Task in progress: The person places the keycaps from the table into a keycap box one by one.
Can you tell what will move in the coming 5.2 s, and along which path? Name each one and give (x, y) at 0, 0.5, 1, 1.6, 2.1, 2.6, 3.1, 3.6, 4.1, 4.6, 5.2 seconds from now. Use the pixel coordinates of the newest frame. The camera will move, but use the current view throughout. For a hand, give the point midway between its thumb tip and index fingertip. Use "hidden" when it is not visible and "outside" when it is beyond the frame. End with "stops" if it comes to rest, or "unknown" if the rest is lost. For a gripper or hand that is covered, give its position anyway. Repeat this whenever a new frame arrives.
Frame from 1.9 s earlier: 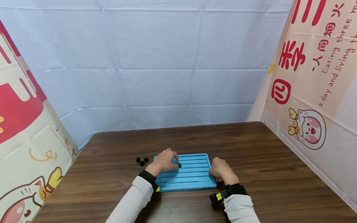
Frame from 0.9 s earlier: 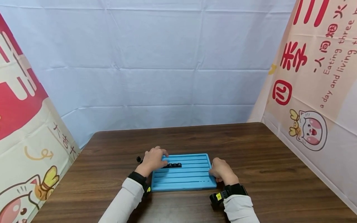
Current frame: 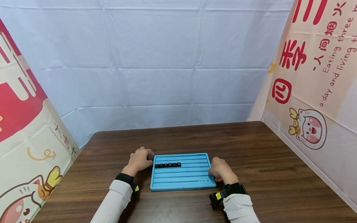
left hand: (157, 158) (153, 160) (149, 159) (148, 163) (149, 162) (150, 159) (149, 158) (151, 158) (152, 159) (152, 160) (155, 160)

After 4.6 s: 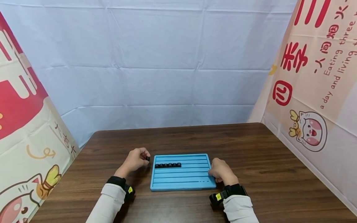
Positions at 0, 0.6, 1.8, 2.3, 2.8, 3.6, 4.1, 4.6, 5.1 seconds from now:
black keycap: (148, 159) (149, 159) (150, 159) (151, 160) (151, 160) (158, 158) (161, 157) (165, 157) (169, 157)
left hand: (153, 160) (155, 160) (155, 161) (155, 161) (156, 161) (164, 159) (166, 158) (170, 158) (174, 158)

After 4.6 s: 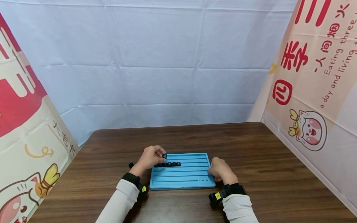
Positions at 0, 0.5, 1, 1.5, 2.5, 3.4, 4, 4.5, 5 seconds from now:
black keycap: (165, 156) (168, 156) (174, 157) (179, 158) (183, 163) stops
left hand: (169, 157) (173, 157) (179, 158) (184, 158) (188, 165) (188, 165) (188, 165) (187, 160) (184, 158)

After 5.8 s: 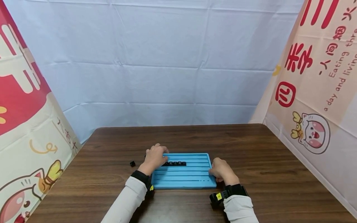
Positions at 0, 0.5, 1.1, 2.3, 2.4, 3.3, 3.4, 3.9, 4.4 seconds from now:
left hand: (172, 155) (165, 154) (157, 153) (153, 160) (152, 160) (154, 160) (154, 159) (154, 154) (156, 152)

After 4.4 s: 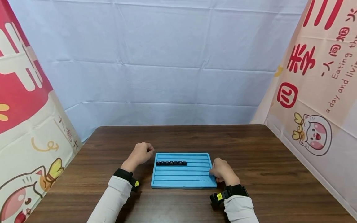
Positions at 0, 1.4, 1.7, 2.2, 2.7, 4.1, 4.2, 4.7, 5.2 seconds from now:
black keycap: (148, 150) (153, 152) (154, 153) (155, 156) (156, 157) (167, 157) (169, 158) (172, 159) (177, 159)
left hand: (157, 152) (158, 153) (159, 154) (159, 157) (160, 158) (171, 159) (172, 159) (176, 160) (180, 161)

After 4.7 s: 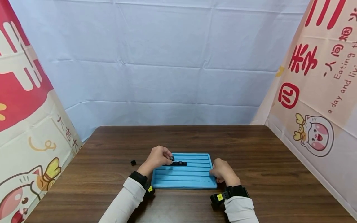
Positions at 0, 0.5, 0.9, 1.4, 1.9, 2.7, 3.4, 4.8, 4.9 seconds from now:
black keycap: (172, 159) (177, 159) (180, 159) (185, 160) (188, 159) (190, 162) stops
left hand: (176, 160) (180, 161) (184, 160) (189, 161) (192, 161) (194, 163) stops

